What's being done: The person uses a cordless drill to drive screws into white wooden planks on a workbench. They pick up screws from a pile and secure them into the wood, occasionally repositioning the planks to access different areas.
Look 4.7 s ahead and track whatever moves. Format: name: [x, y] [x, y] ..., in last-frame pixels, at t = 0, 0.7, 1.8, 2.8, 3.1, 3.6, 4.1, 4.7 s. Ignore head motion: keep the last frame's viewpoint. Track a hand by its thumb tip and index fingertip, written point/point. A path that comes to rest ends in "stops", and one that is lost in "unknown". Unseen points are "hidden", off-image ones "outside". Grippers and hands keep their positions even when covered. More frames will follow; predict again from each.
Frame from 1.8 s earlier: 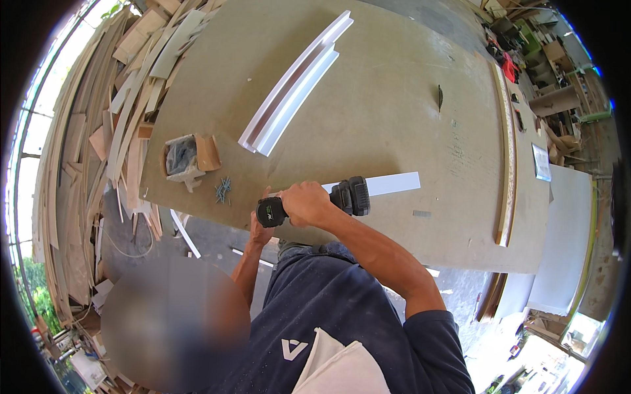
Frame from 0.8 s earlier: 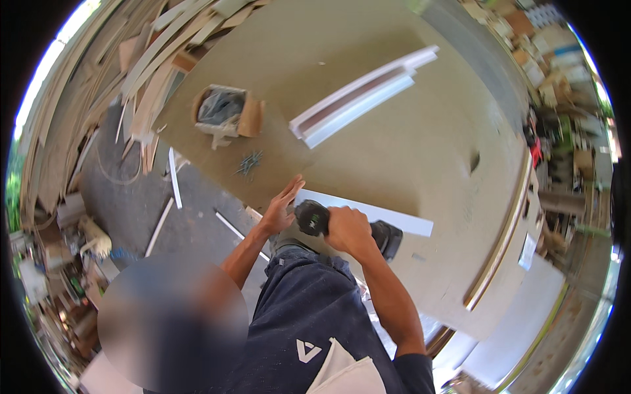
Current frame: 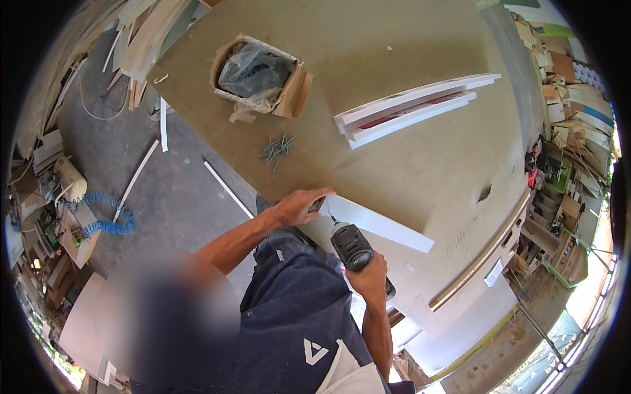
black cordless drill: [357, 253] [357, 253] [354, 253] [355, 250] [375, 262] [383, 280] [386, 294] [386, 297]
white L-shaped wooden plank: [379, 225] [379, 226] [376, 227] [377, 226] [378, 224] [373, 239] [374, 249] [388, 233]
left hand: [319, 216]/[333, 192] [317, 218]/[334, 196] [316, 219]/[333, 196] [318, 216]/[333, 194] [323, 215]/[331, 192] [309, 220]/[317, 208] [293, 217]/[302, 211] [308, 194]/[298, 183]
right hand: [350, 266]/[354, 248] [349, 266]/[355, 245] [345, 263]/[354, 240] [352, 261]/[354, 240] [369, 272]/[374, 252] [373, 287]/[385, 282] [379, 296]/[384, 296] [381, 298]/[384, 297]

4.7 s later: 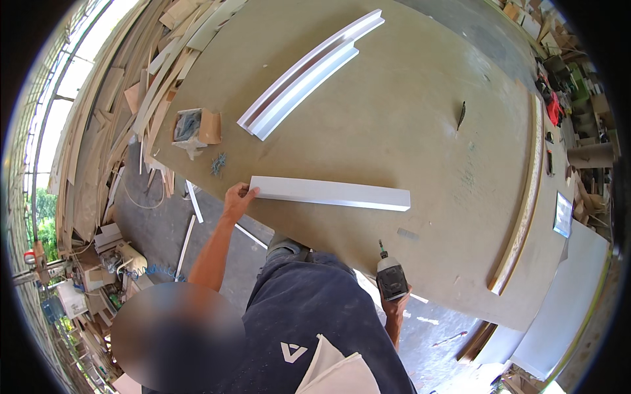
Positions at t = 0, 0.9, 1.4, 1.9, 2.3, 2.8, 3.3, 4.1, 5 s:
black cordless drill: [391, 280] [398, 280] [395, 282] [366, 271] [365, 271] [369, 243] [369, 180] [358, 177] [358, 185]
metal screw: hidden hidden [215, 166] [333, 226] [329, 232] [327, 217] [334, 189] hidden hidden
left hand: [260, 191]/[254, 188] [221, 173]/[217, 169] [219, 168]/[216, 161] [324, 227]/[334, 225] [320, 231]/[331, 233] [323, 217]/[331, 222] [334, 192]/[337, 193] [327, 189]/[331, 190] [322, 205]/[329, 193]
right hand: [384, 283]/[388, 280] [387, 273]/[397, 271] [384, 273]/[393, 273] [348, 276]/[355, 267] [351, 285]/[368, 269] [365, 254]/[373, 240] [363, 197]/[365, 192] [350, 192]/[353, 189] [351, 198]/[351, 196]

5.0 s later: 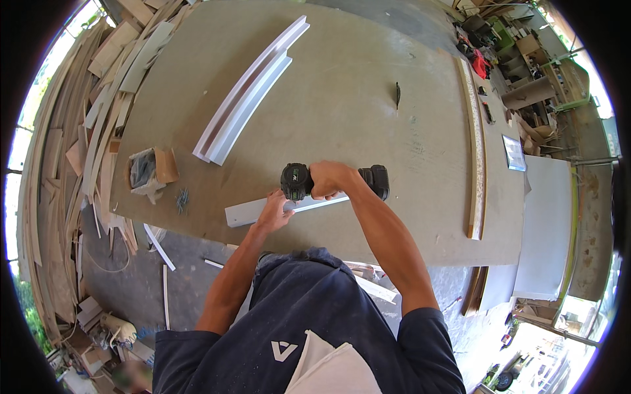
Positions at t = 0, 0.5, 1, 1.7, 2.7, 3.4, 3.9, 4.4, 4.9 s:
black cordless drill: [325, 181] [331, 198] [332, 197] [333, 200] [333, 212] [334, 211] [334, 210] stops
right hand: [322, 195]/[321, 193] [326, 209]/[324, 201] [326, 210]/[323, 200] [328, 211]/[325, 202] [333, 222]/[330, 211] [331, 220]/[332, 210] [332, 220]/[333, 210] [336, 220]/[339, 209] [338, 220]/[340, 209]

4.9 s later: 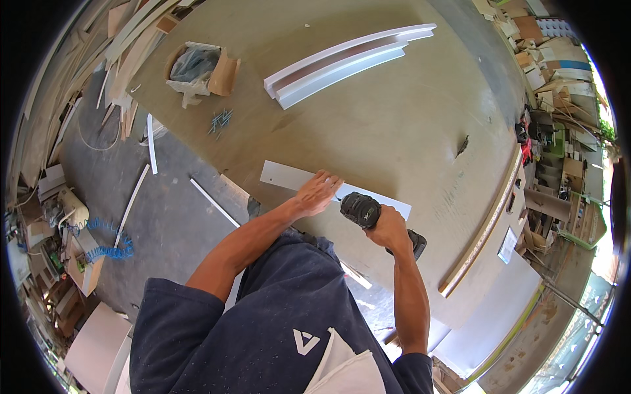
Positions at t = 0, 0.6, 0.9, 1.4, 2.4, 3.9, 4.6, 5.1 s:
black cordless drill: [373, 219] [368, 223] [368, 224] [369, 224] [369, 224] [379, 254] [385, 260] [383, 263]
left hand: [328, 198]/[342, 179] [329, 198]/[340, 184] [323, 201]/[338, 189] [323, 203]/[339, 190] [326, 203]/[335, 196] [334, 185]/[341, 177] [221, 121]/[220, 115] [220, 115]/[218, 110]
right hand: [368, 229]/[373, 218] [363, 235]/[364, 218] [363, 237]/[365, 218] [365, 236]/[365, 218] [366, 237]/[364, 216] [367, 251]/[377, 248] [375, 255]/[381, 255] [373, 255]/[379, 257]

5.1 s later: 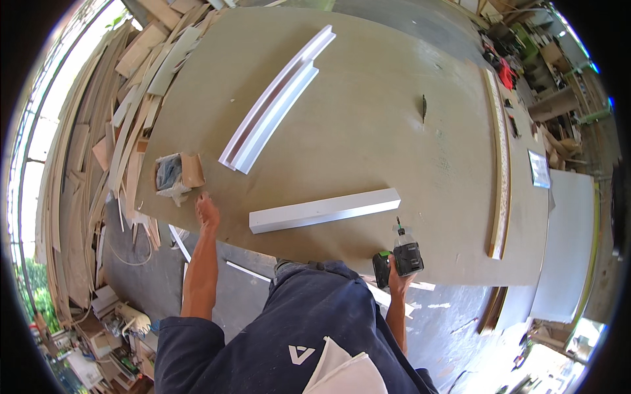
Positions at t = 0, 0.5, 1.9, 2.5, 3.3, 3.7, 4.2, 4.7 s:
black cordless drill: [403, 259] [400, 268] [401, 275] [410, 285] [410, 279] stops
white L-shaped wooden plank: [324, 211] [324, 211] [324, 211] [324, 211] [302, 231] stops
metal screw: hidden [314, 187] [389, 233] [398, 232] [379, 244] [377, 248] [375, 253] [374, 255]
left hand: [210, 200]/[207, 197] [311, 181]/[310, 182] [383, 221]/[385, 223] [389, 227]/[383, 201] [345, 245]/[361, 224] [359, 254]/[375, 243] [363, 256]/[373, 248] [363, 256]/[374, 249]
right hand: [390, 256]/[397, 256] [386, 263]/[391, 263] [389, 278]/[392, 274] [396, 281]/[402, 276] [398, 286]/[405, 276] [401, 283]/[407, 274] [406, 285]/[412, 278] [406, 285]/[412, 279]

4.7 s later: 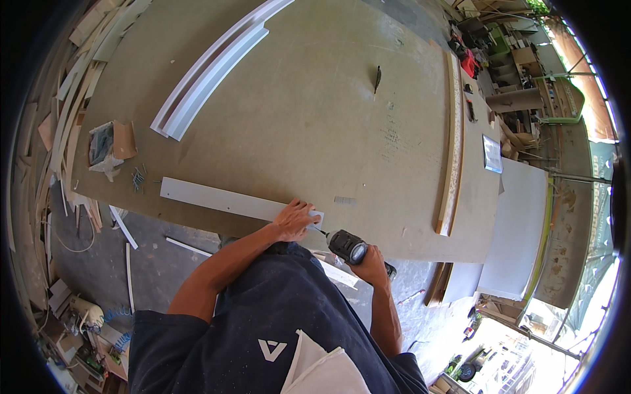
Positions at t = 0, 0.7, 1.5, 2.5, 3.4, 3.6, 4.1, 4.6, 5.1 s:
right hand: [351, 260]/[357, 253] [348, 261]/[353, 252] [346, 260]/[350, 250] [345, 258]/[350, 248] [347, 256]/[347, 244] [347, 255]/[348, 244] [347, 256]/[345, 243] stops

